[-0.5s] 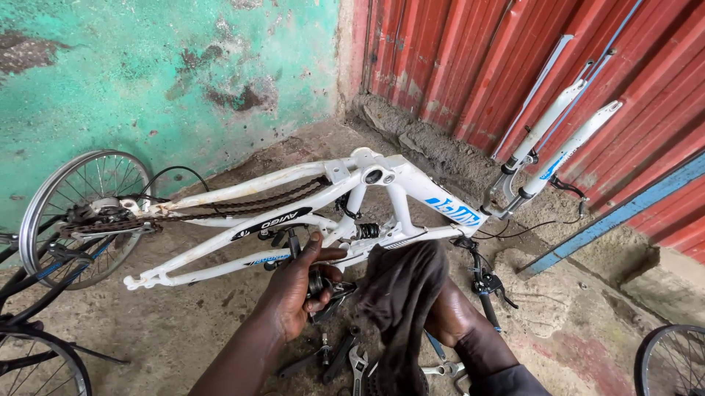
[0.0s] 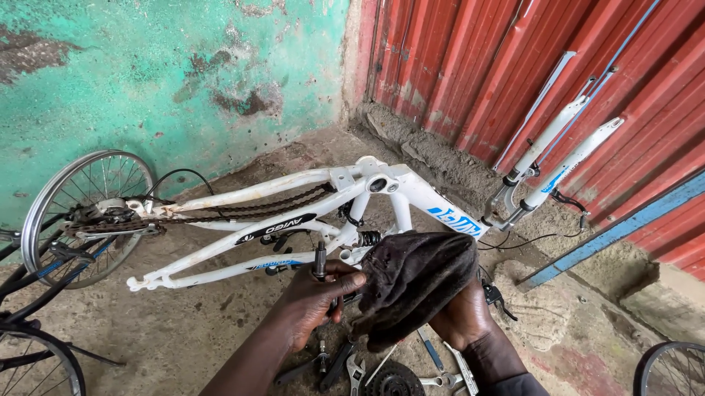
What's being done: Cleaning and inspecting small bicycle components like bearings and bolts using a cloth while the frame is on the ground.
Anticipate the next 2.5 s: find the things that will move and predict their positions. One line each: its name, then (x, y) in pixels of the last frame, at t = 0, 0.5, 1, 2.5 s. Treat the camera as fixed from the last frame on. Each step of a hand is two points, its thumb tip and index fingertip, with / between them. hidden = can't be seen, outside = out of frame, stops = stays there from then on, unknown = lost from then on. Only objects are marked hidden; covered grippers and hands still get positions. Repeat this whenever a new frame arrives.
dark cloth rag: (413, 282) (392, 298) (355, 309) (349, 307)
metal bottom bracket spindle with bearings: (321, 275) (308, 268) (291, 261) (320, 275)
left hand: (364, 278)/(357, 284) (336, 252)/(340, 264) (307, 235)/(319, 243) (346, 261)/(348, 264)
right hand: (398, 304)/(385, 304) (411, 305)/(398, 309) (381, 311)/(373, 319) (374, 314)/(373, 291)

